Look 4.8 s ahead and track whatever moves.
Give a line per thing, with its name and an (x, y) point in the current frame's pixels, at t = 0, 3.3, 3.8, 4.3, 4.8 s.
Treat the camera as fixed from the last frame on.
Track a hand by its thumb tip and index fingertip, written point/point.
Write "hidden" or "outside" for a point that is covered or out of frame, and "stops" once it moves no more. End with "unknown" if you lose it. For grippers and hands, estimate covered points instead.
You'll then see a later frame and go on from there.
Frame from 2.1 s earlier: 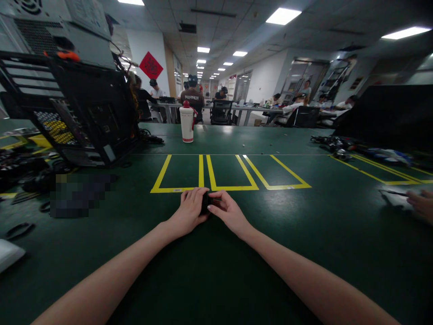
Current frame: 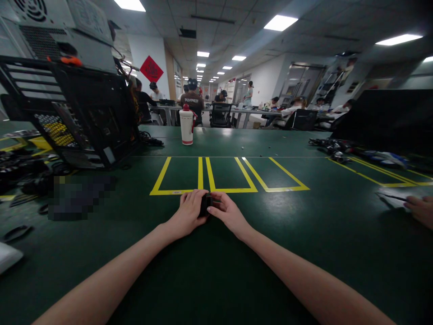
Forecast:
small black rounded device: (205, 205) (95, 262) (210, 198) stops
left hand: (205, 215)/(209, 194) (108, 259)/(108, 244) (215, 204)/(215, 186) (214, 206)/(214, 182) (218, 207)/(217, 179)
right hand: (211, 210)/(211, 196) (242, 205)/(237, 201) (216, 198)/(211, 191) (215, 203)/(211, 190) (217, 203)/(214, 189)

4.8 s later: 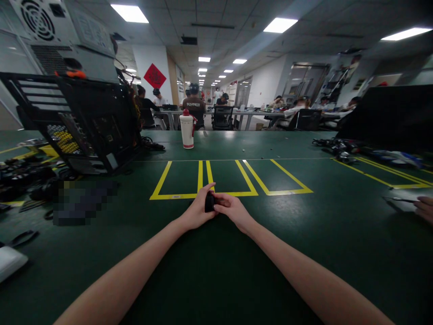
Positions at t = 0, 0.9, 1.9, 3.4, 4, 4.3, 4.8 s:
left hand: (217, 212)/(215, 184) (215, 216)/(216, 188) (214, 216)/(215, 191) stops

